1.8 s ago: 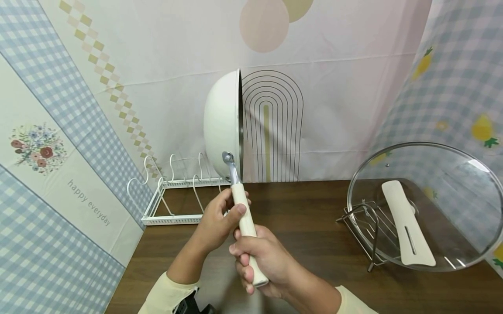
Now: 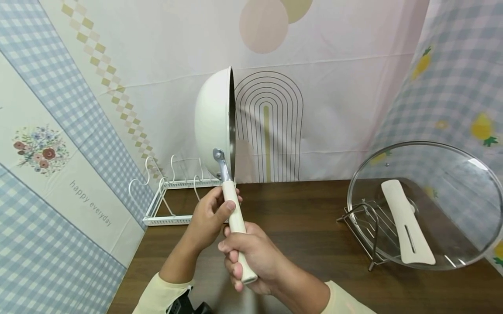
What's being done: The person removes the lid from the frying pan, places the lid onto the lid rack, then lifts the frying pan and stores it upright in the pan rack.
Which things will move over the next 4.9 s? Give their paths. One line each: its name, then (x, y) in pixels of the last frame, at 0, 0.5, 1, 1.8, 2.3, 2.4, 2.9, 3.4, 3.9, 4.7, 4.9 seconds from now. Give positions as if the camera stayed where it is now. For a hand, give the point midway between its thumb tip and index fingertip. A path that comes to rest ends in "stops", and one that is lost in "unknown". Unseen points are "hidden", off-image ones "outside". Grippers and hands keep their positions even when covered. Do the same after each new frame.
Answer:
white frying pan: (216, 137) (214, 137) (212, 135) (211, 134) (209, 133) (209, 132) (206, 133) (204, 133) (205, 133) (208, 136) (208, 138)
left hand: (239, 199) (237, 198) (235, 197) (233, 196) (231, 195) (232, 194) (228, 196) stops
right hand: (225, 245) (224, 244) (221, 244) (222, 243) (220, 241) (220, 240) (214, 245) stops

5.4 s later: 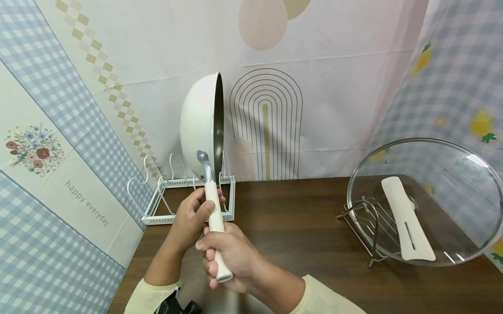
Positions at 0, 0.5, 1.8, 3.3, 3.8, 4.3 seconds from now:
white frying pan: (202, 140) (203, 144) (203, 152) (210, 161) (211, 163) (212, 166)
left hand: (219, 199) (218, 202) (217, 207) (223, 216) stops
right hand: (203, 245) (203, 246) (200, 251) (208, 256) stops

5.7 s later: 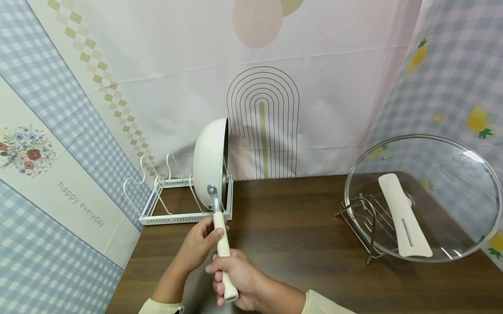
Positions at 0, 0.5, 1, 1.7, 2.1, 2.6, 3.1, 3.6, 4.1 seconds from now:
left hand: (225, 229) (225, 231) (225, 233) (225, 238) (225, 241) (226, 244) (226, 247) (223, 243) (216, 233)
right hand: (211, 266) (212, 270) (213, 272) (218, 271) (220, 272) (223, 271) (226, 271) (228, 271) (233, 269)

